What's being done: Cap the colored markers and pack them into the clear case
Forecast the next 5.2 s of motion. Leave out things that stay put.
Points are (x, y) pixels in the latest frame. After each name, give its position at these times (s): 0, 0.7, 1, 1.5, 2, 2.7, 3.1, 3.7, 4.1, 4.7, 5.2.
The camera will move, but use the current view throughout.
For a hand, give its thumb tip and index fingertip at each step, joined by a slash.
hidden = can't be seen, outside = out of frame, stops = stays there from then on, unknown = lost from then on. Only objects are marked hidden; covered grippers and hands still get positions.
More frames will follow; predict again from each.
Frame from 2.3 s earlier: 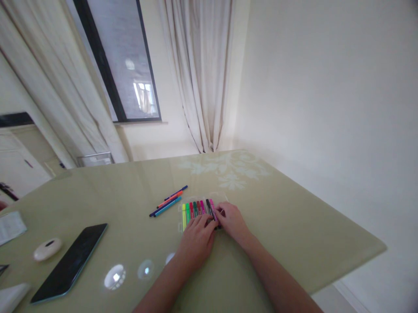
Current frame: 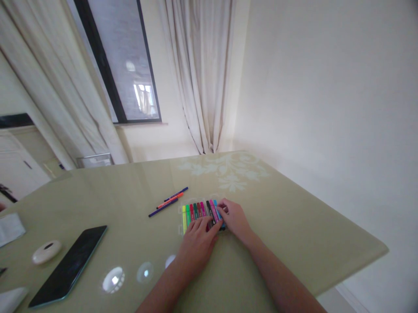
light blue marker: (218, 213) (217, 211) (217, 210) (215, 205) (216, 214) stops
purple marker: (163, 208) (163, 208) (163, 208) (163, 208) (166, 205) (210, 208) (211, 209) (220, 205) (220, 211) (219, 214) (219, 216)
left hand: (212, 235)/(222, 220) (213, 233)/(222, 219) (213, 234)/(223, 220) (213, 234)/(222, 223) (160, 212)/(159, 209) (203, 218)/(207, 219) (208, 220)/(207, 219) (216, 231)/(215, 216) (214, 234)/(217, 220) (210, 235)/(224, 223) (162, 207)/(162, 200)
right hand: (219, 208)/(216, 208) (219, 207)/(216, 206) (216, 208)/(216, 205) (216, 209)/(217, 215) (219, 206)/(217, 210) (211, 208)/(211, 213) (211, 208)/(210, 210) (222, 199)/(219, 194) (219, 203)/(217, 201) (220, 210)/(219, 213) (221, 207)/(220, 210)

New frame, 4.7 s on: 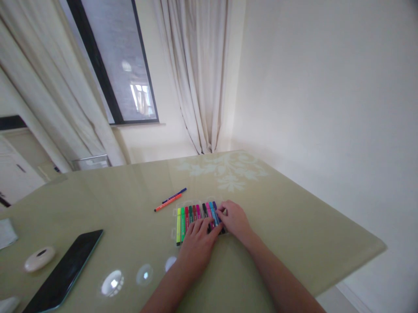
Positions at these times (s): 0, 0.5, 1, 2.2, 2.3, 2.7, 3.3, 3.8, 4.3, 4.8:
orange marker: (168, 203) (169, 202) (203, 199) (220, 213) (220, 212) (221, 213) (222, 216) stops
dark blue marker: (174, 195) (174, 195) (174, 195) (174, 195) (174, 195) (174, 195) (174, 195) (173, 204) (172, 200) (224, 207)
left hand: (209, 236)/(223, 224) (160, 209)/(160, 202) (189, 209)/(191, 210) (206, 237)/(224, 226) (206, 237)/(223, 226) (206, 238)/(223, 227) (166, 205)/(169, 196) (163, 207)/(166, 208) (163, 206)/(166, 204) (215, 232)/(219, 220)
right hand: (219, 211)/(218, 214) (220, 207)/(219, 211) (214, 204)/(212, 211) (219, 212)/(219, 212) (220, 213)/(218, 210) (220, 213)/(219, 215) (219, 211)/(220, 216) (219, 208)/(219, 214) (218, 208)/(219, 214) (226, 193)/(222, 194)

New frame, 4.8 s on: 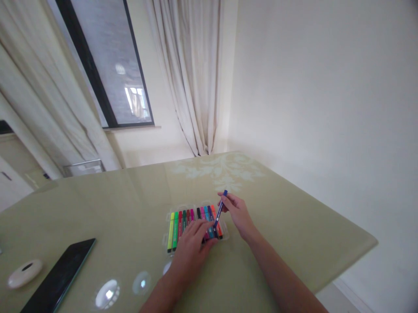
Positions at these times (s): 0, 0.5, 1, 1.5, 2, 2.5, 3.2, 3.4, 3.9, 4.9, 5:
clear plastic marker case: (197, 226) (197, 226) (197, 226) (197, 226) (197, 226) (197, 226) (199, 222) (201, 220) stops
dark blue marker: (220, 210) (219, 215) (222, 220) (219, 218) (220, 219) (221, 219) (221, 219) (221, 219) hidden hidden hidden
left hand: (212, 236)/(216, 224) (217, 247)/(227, 233) (213, 244)/(226, 239) (211, 244)/(227, 236) (212, 245)/(228, 236) (211, 236)/(217, 230) (177, 210)/(174, 207) (200, 224)/(192, 208) (198, 228)/(198, 213) stops
right hand: (222, 196)/(218, 196) (217, 210)/(215, 206) (218, 211)/(215, 206) (217, 208)/(216, 211) (218, 205)/(219, 215) (221, 203)/(220, 211) (224, 198)/(221, 204) (214, 204)/(210, 205) (206, 219)/(204, 202) (205, 220)/(195, 214) (210, 212)/(205, 200)

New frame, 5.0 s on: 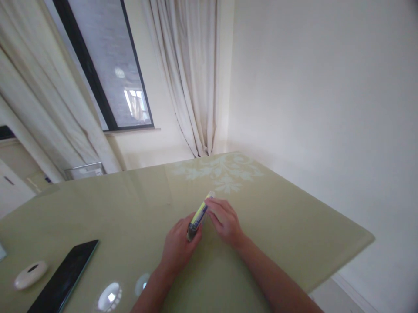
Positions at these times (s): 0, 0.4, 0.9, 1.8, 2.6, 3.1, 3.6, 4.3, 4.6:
clear plastic marker case: (200, 217) (200, 217) (199, 217) (210, 217) (241, 187) (244, 185) (244, 185) (240, 185) (210, 196)
left hand: (198, 226)/(199, 214) (199, 227)/(200, 215) (199, 225)/(199, 214) (205, 237)/(199, 216) (204, 236)/(194, 212) (195, 226)/(192, 238) (193, 223)/(188, 242) (192, 220)/(189, 238) (190, 215)/(188, 215)
right hand: (210, 212)/(205, 200) (214, 205)/(207, 199) (215, 205)/(206, 199) (207, 211)/(206, 204) (235, 193)/(229, 185) (221, 195)/(223, 196) (219, 199)/(224, 204) (232, 187)/(237, 183) (204, 199)/(209, 193)

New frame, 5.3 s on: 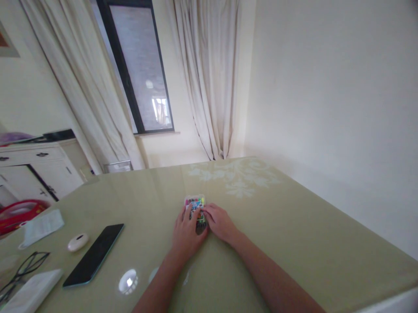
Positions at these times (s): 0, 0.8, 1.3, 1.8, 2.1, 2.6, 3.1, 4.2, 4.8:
clear plastic marker case: (195, 212) (197, 216) (200, 213) (201, 214) (200, 213) (214, 220) (233, 223) stops
yellow and light green marker pair: hidden hidden (197, 207) (197, 207) (197, 207) (197, 207) (197, 207) (207, 217) (172, 216)
left hand: (204, 225)/(200, 208) (197, 219)/(203, 211) (189, 214)/(197, 211) (188, 213)/(197, 212) (184, 207)/(190, 207) (188, 217)/(190, 216) (221, 251)/(216, 228) (210, 229)/(210, 215) (174, 220)/(170, 222)
right hand: (205, 212)/(198, 210) (200, 218)/(192, 214) (213, 203)/(207, 197) (213, 203)/(208, 205) (215, 197)/(215, 189) (227, 196)/(225, 195) (210, 209)/(211, 216) (205, 202)/(210, 213) (216, 203)/(218, 212)

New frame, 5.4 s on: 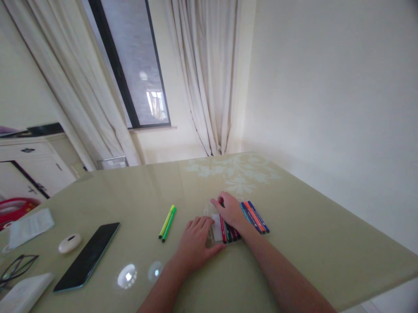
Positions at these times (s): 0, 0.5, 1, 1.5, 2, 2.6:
red and dark green marker pair: (225, 228) (219, 220) (182, 209) (174, 214) (170, 222) (170, 222)
brown and magenta marker pair: (233, 233) (233, 233) (233, 233) (233, 233) (232, 232) (221, 219)
left hand: (224, 246)/(216, 225) (220, 239)/(212, 214) (175, 220)/(180, 207) (173, 219)/(169, 212) (221, 240)/(217, 219) (221, 237)/(214, 214)
right hand: (213, 199)/(218, 205) (221, 189)/(226, 202) (218, 196)/(219, 202) (219, 203)/(221, 207) (218, 203)/(221, 206) (226, 186)/(231, 200)

